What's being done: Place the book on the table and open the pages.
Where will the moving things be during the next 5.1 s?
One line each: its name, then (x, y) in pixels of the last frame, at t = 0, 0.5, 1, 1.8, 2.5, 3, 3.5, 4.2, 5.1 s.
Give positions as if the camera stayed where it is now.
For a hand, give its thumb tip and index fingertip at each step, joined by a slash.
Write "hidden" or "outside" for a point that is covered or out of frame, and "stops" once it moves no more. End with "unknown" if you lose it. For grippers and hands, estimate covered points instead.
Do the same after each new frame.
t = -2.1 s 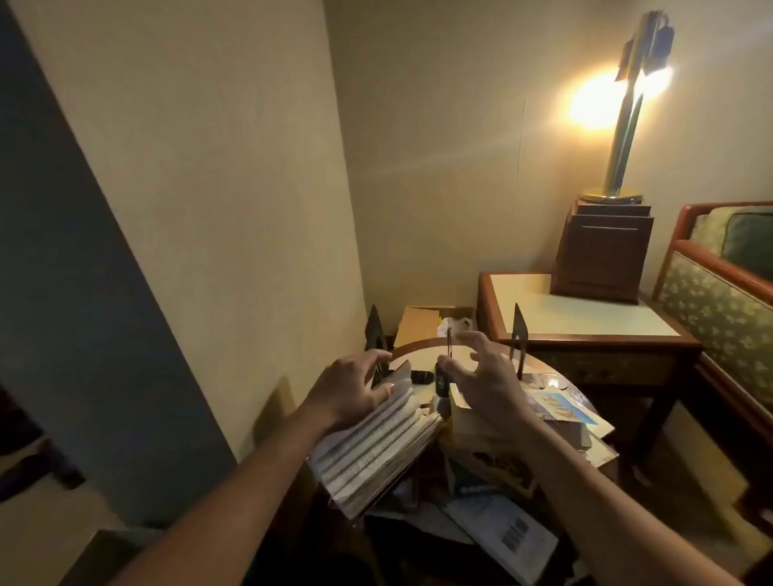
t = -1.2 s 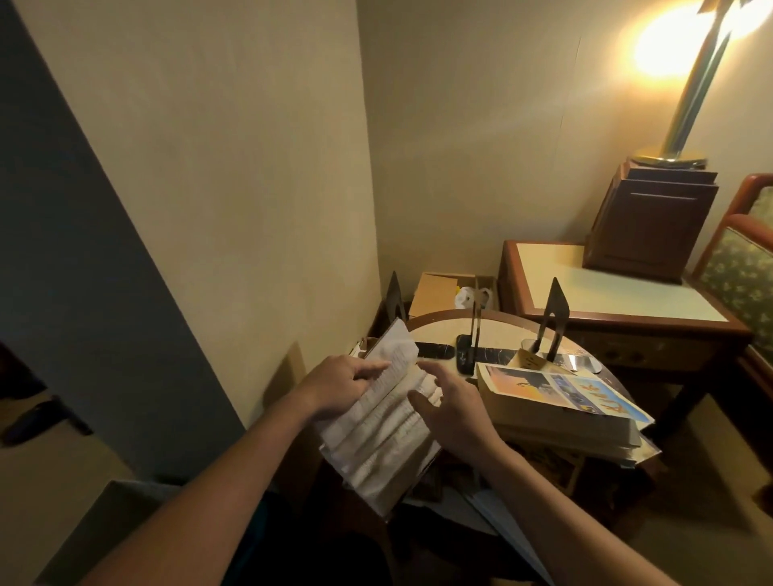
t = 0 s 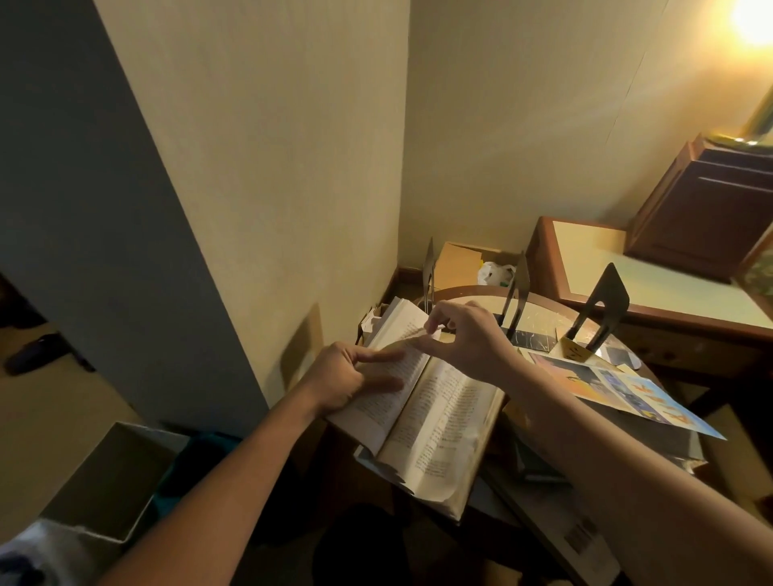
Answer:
dark gray paperback book: (414, 405) (416, 405) (415, 402) (398, 395) (410, 387) (396, 388) (401, 382) (399, 389) (409, 401)
left hand: (407, 383)/(407, 351) (411, 383)/(409, 350) (407, 381)/(407, 341) (369, 371)/(354, 337) (400, 375)/(388, 358) (368, 376)/(347, 338) (370, 371)/(348, 337) (382, 384)/(338, 345) (374, 393)/(372, 361)
right hand: (412, 339)/(428, 333) (424, 339)/(414, 328) (425, 313)/(433, 309) (392, 399)/(406, 358) (416, 386)/(411, 345) (405, 457)/(415, 355) (383, 420)/(415, 345) (391, 384)/(391, 345) (380, 398)/(389, 351)

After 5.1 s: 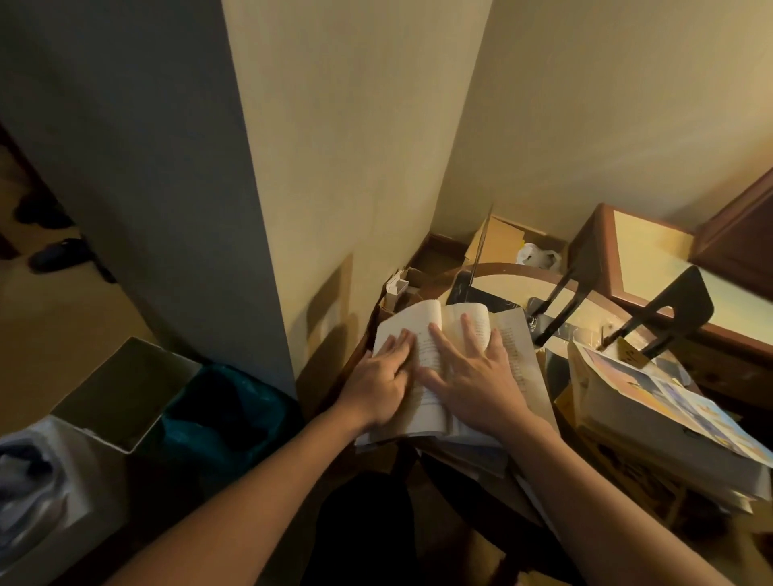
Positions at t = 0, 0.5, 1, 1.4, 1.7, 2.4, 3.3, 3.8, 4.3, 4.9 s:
dark gray paperback book: (447, 375) (446, 376) (446, 374) (445, 374) (445, 373) (443, 372) (444, 365) (449, 362) (451, 356) (450, 352)
left hand: (409, 358)/(411, 324) (401, 385)/(406, 354) (408, 367)/(408, 341) (406, 346)/(405, 324) (405, 375)/(402, 349) (403, 372)/(399, 344) (402, 349)/(374, 312) (408, 361)/(382, 304) (422, 355)/(384, 294) (383, 305)/(380, 285)
right hand: (416, 366)/(433, 317) (416, 365)/(431, 318) (415, 365)/(430, 318) (416, 365)/(432, 317) (414, 366)/(429, 318) (414, 366)/(431, 318) (418, 360)/(439, 312) (449, 382)/(490, 311) (453, 345)/(475, 305) (382, 334)/(409, 320)

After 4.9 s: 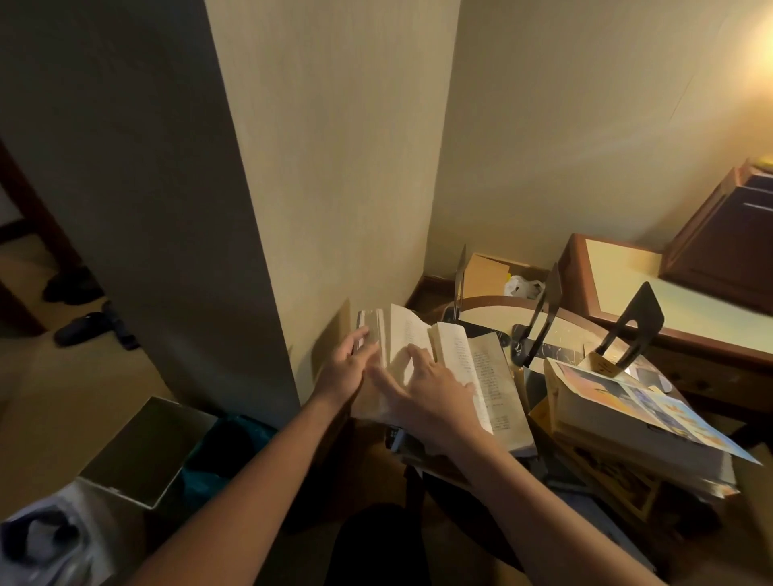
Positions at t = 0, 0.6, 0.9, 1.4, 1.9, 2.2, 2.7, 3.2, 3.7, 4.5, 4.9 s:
dark gray paperback book: (432, 375) (427, 383) (426, 387) (428, 395) (427, 395) (430, 395) (431, 396) (429, 394) (431, 394) (429, 395) (425, 389)
left hand: (373, 340)/(370, 324) (398, 367)/(363, 334) (378, 378)/(354, 346) (386, 392)/(353, 370) (390, 389)/(380, 357) (395, 377)/(392, 357) (391, 376)/(389, 363) (389, 395)/(388, 377) (393, 403)/(387, 378) (393, 396)/(369, 388) (386, 383)/(350, 332)
right hand: (371, 362)/(395, 351) (425, 378)/(413, 337) (425, 391)/(444, 345) (401, 402)/(410, 361) (402, 401)/(410, 362) (401, 401)/(408, 361) (402, 399)/(410, 361) (405, 392)/(410, 358) (407, 391)/(414, 356) stops

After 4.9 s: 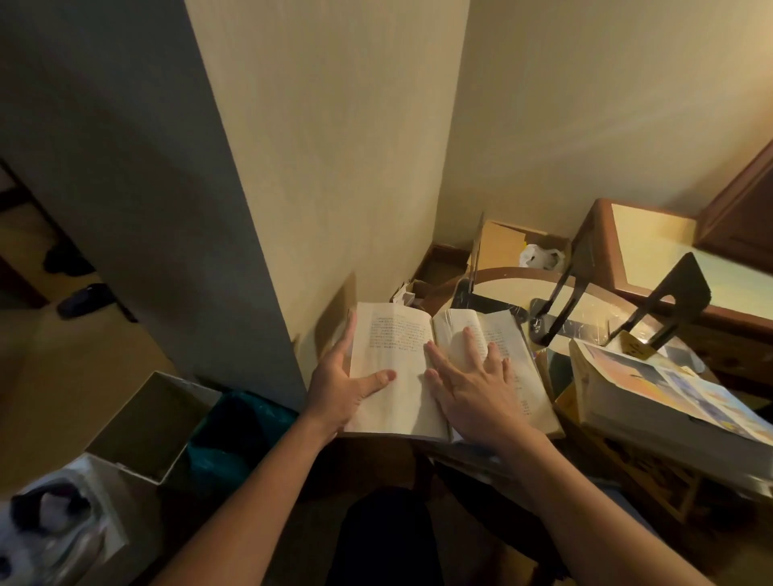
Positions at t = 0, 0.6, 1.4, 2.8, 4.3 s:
left hand: (397, 368)/(356, 311) (392, 369)/(373, 320) (393, 320)/(375, 313) (410, 360)/(402, 337) (411, 390)/(409, 366)
right hand: (423, 372)/(427, 336) (473, 358)/(488, 297) (393, 348)/(400, 322) (423, 381)/(415, 351) (423, 382)/(416, 350)

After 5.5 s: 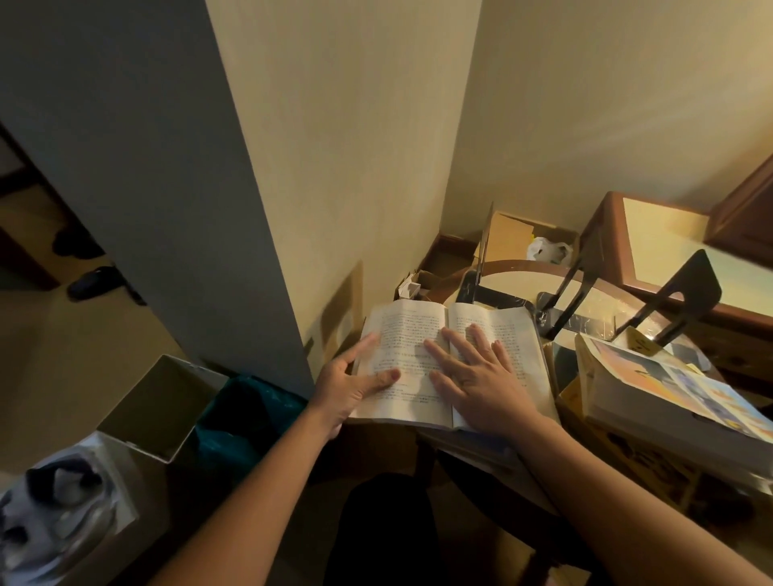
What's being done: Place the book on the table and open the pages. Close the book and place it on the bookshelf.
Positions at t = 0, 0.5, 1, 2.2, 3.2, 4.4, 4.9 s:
dark gray paperback book: (449, 366) (443, 373) (406, 382) (437, 352) (530, 347) (565, 350) (573, 334)
left hand: (405, 371)/(380, 333) (395, 387)/(387, 343) (360, 386)/(361, 349) (400, 342)/(408, 285) (550, 373)/(534, 368) (578, 308)/(535, 252) (577, 289)/(520, 227)
right hand: (431, 372)/(426, 335) (440, 374)/(441, 341) (471, 400)/(491, 358) (487, 371)/(541, 322) (560, 336)/(566, 295) (634, 304)/(605, 283) (648, 281)/(643, 246)

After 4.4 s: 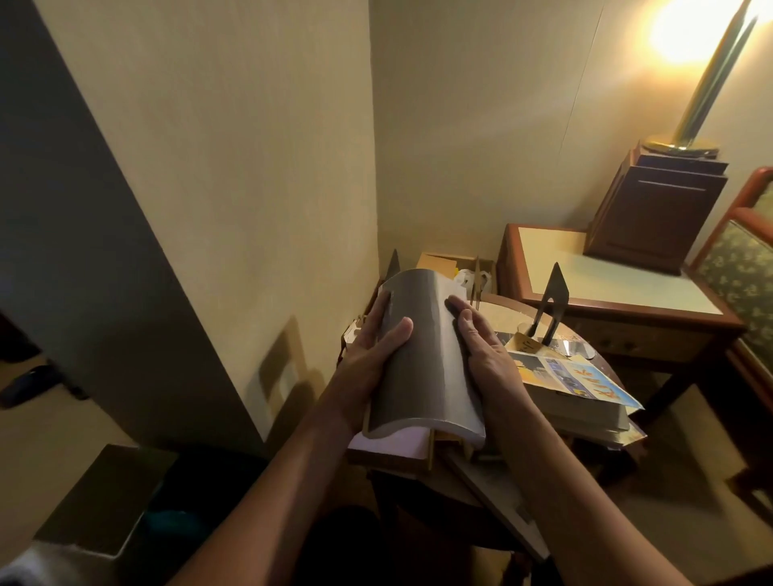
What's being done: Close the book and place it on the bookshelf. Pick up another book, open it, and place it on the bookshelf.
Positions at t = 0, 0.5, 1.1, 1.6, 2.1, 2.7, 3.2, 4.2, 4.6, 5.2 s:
dark gray paperback book: (423, 356) (422, 343) (432, 323) (444, 356) (423, 285) (415, 286) (419, 292) (437, 288) (434, 295) (434, 295)
left hand: (415, 323)/(391, 288) (409, 310)/(376, 271) (403, 283)/(385, 251) (418, 293)/(433, 286) (412, 246)/(424, 235) (412, 261)/(415, 253) (417, 284)/(420, 254) (441, 293)/(430, 251) (539, 390)/(532, 351) (517, 397)/(539, 374)
right hand: (463, 313)/(446, 302) (457, 296)/(458, 272) (479, 313)/(470, 272) (488, 327)/(467, 297) (501, 342)/(497, 314) (493, 361)/(495, 337) (495, 360)/(497, 336) (495, 363)/(497, 340) (551, 396)/(550, 376) (587, 415)/(651, 397)

